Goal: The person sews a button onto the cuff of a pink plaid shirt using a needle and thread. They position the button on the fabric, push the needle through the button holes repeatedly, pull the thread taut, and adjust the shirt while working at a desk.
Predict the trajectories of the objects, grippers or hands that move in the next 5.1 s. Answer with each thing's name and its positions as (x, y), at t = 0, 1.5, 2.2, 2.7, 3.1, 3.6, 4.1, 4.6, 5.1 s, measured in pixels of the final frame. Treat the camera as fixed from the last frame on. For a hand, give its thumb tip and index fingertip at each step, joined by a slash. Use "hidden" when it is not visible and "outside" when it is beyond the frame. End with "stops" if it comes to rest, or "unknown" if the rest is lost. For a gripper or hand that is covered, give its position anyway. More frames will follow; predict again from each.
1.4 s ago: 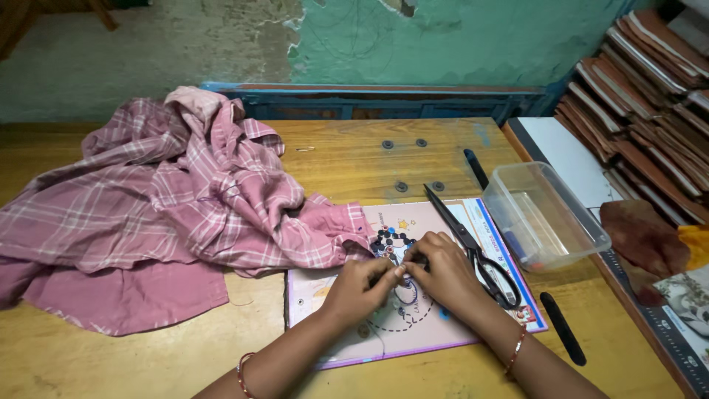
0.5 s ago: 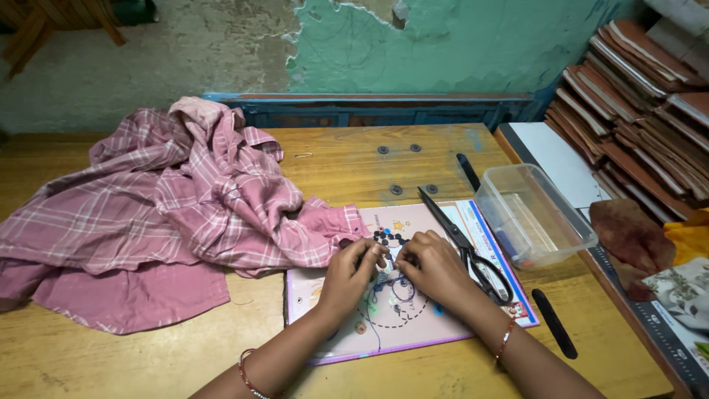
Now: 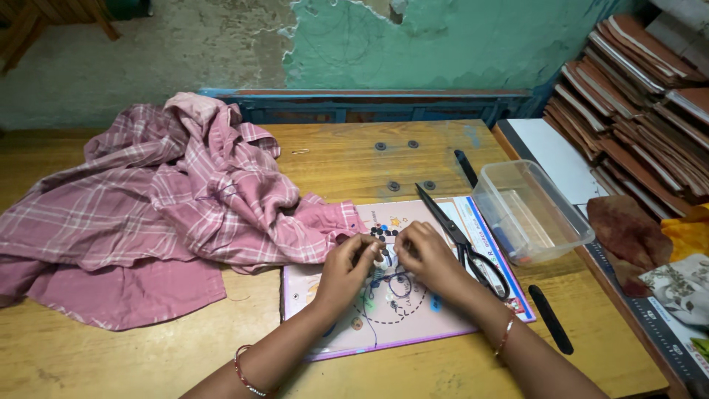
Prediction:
pink plaid shirt: (170, 211) (170, 211) (228, 230) (225, 223) (228, 229) (223, 227) (223, 233) stops
needle with purple thread: (390, 266) (464, 257) (420, 287) (410, 276) (408, 286) (451, 267) (506, 285) (442, 310) (430, 313)
left hand: (375, 247)/(382, 246) (324, 297)/(319, 303) (366, 271)/(372, 252) (331, 224)/(325, 220) (361, 272)/(356, 268) (350, 262)/(345, 260) (348, 265)/(344, 266) (349, 271)/(346, 274) (349, 270)/(348, 275)
right hand: (396, 252)/(401, 249) (471, 227)/(477, 226) (423, 266)/(416, 254) (405, 235)/(398, 236) (403, 254)/(404, 254) (452, 224)/(444, 212) (544, 239)/(533, 221) (445, 300)/(442, 293) (432, 302)/(433, 298)

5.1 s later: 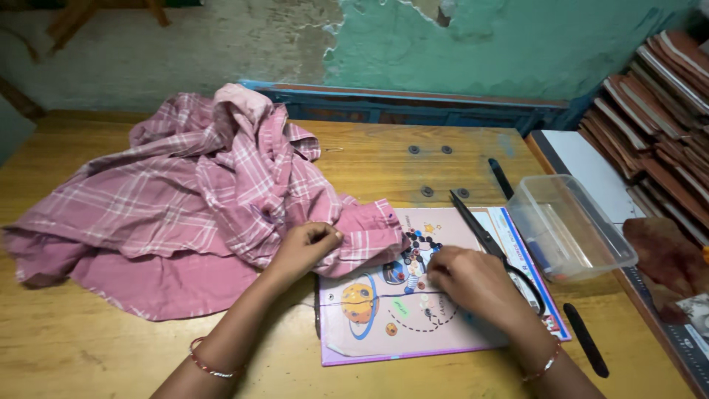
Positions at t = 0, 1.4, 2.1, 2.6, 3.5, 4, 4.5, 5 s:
needle with purple thread: (429, 286) (358, 237) (359, 242) (361, 243) (357, 237) (359, 236) (355, 237) (350, 241)
left hand: (340, 237)/(338, 244) (351, 246)/(348, 244) (349, 248)/(346, 243) (355, 247)/(349, 242) (350, 243)/(345, 242) (352, 243)/(348, 240) (353, 243)/(349, 241) (347, 242)/(343, 241)
right hand: (432, 274)/(432, 270) (364, 232)/(358, 228) (362, 243)/(362, 239) (364, 243)/(365, 243) (370, 239)/(361, 234) (370, 239)/(362, 233) (362, 235)/(357, 232) (361, 245)/(359, 242)

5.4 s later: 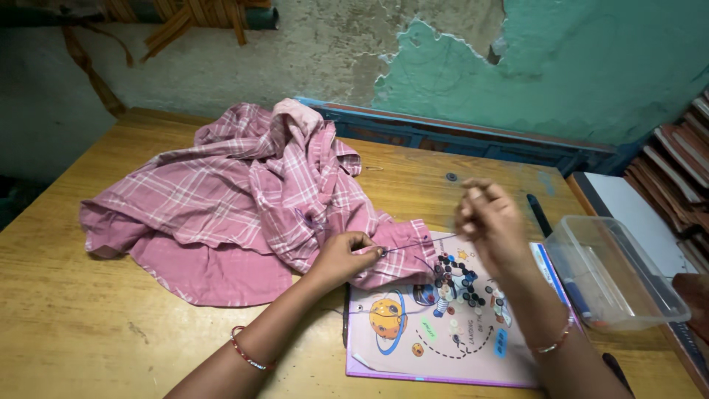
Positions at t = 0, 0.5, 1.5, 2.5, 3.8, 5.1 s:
needle with purple thread: (445, 236) (470, 246) (429, 275) (441, 274) (417, 290) (413, 291)
small dark button: (380, 252) (381, 250) (384, 274) (397, 286) (408, 291) (404, 295)
left hand: (379, 253)/(373, 255) (379, 252)/(374, 253) (382, 274)/(375, 275) (395, 287)/(390, 290) (406, 291)/(399, 295) (397, 297)/(400, 293)
right hand: (472, 189)/(466, 188) (492, 201)/(481, 185) (433, 282)/(439, 278) (450, 275)/(456, 272) (420, 299)/(426, 294) (431, 316)/(417, 295)

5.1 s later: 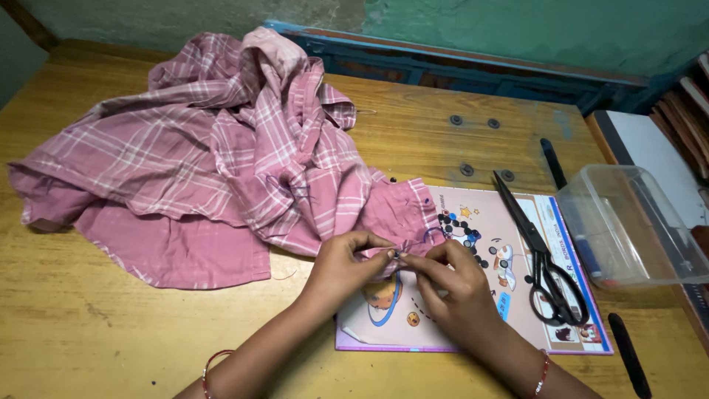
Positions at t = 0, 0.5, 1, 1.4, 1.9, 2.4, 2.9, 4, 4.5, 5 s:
needle with purple thread: (402, 252) (405, 249) (404, 252) (406, 257) (405, 266) (412, 254) (423, 257) (456, 249) (409, 261) (457, 221)
left hand: (386, 257)/(390, 251) (385, 252)/(390, 251) (390, 259)/(390, 248) (389, 263)/(391, 253) (395, 266)/(398, 254) (386, 269)/(401, 252) (372, 255)/(384, 233) (387, 267)/(400, 256) stops
right hand: (421, 277)/(406, 257) (418, 276)/(404, 254) (413, 279)/(401, 256) (411, 275)/(414, 250) (403, 279)/(412, 236) (417, 262)/(415, 247) (419, 274)/(424, 271) (493, 199)/(488, 200) (417, 261)/(413, 254) (483, 209)/(482, 206)

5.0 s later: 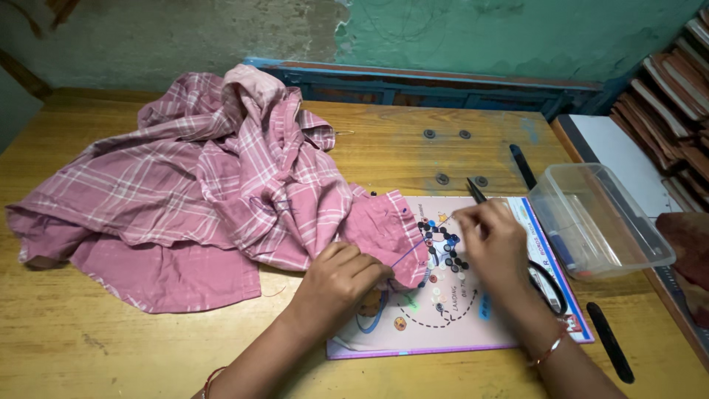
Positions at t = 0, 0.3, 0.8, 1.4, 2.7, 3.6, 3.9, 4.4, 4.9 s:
needle with purple thread: (436, 229) (407, 244) (408, 236) (415, 243) (413, 246) (415, 245) (413, 246) (415, 243) (402, 246)
left hand: (375, 283)/(386, 271) (375, 286)/(386, 272) (373, 290)/(385, 273) (373, 291)/(385, 275) (368, 265)/(361, 266) (365, 262)/(358, 260) (364, 264)/(356, 258) (366, 266)/(358, 255) (367, 274)/(368, 264)
right hand: (459, 216)/(459, 214) (417, 256)/(407, 241) (419, 250)/(416, 236) (420, 245)/(422, 239) (419, 251)/(417, 248) (416, 248)/(416, 244) (415, 251)/(414, 246) (421, 242)/(418, 237) (420, 251)/(412, 241)

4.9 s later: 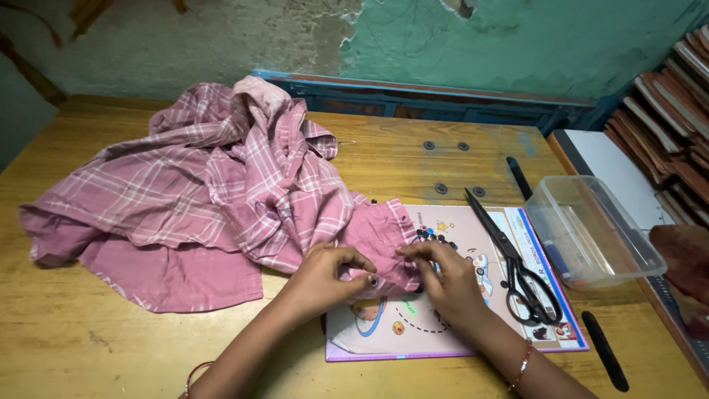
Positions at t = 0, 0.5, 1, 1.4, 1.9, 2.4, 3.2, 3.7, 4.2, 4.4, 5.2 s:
needle with purple thread: (401, 254) (392, 272) (386, 282) (386, 281) (385, 284) (385, 284) (378, 288) (396, 268) (472, 245) (424, 262) (415, 251)
small dark button: (373, 280) (373, 298) (370, 297) (370, 294) (368, 295) (373, 293) (373, 284) (374, 278) stops
left hand: (366, 281)/(368, 272) (366, 307)/(367, 292) (366, 299)/(365, 291) (366, 295)/(363, 288) (367, 295)/(367, 290) (370, 294)/(367, 287) (373, 290)/(363, 279) (371, 281)/(361, 276) (367, 273)/(356, 265) (369, 273)/(360, 266) (373, 276)/(362, 276)
right hand: (418, 259)/(411, 249) (404, 277)/(396, 269) (401, 289)/(391, 280) (402, 288)/(392, 279) (398, 288)/(391, 282) (395, 290)/(389, 282) (394, 305)/(385, 294) (429, 256)/(430, 258) (513, 207)/(513, 203) (451, 242)/(443, 230) (433, 245)/(438, 244)

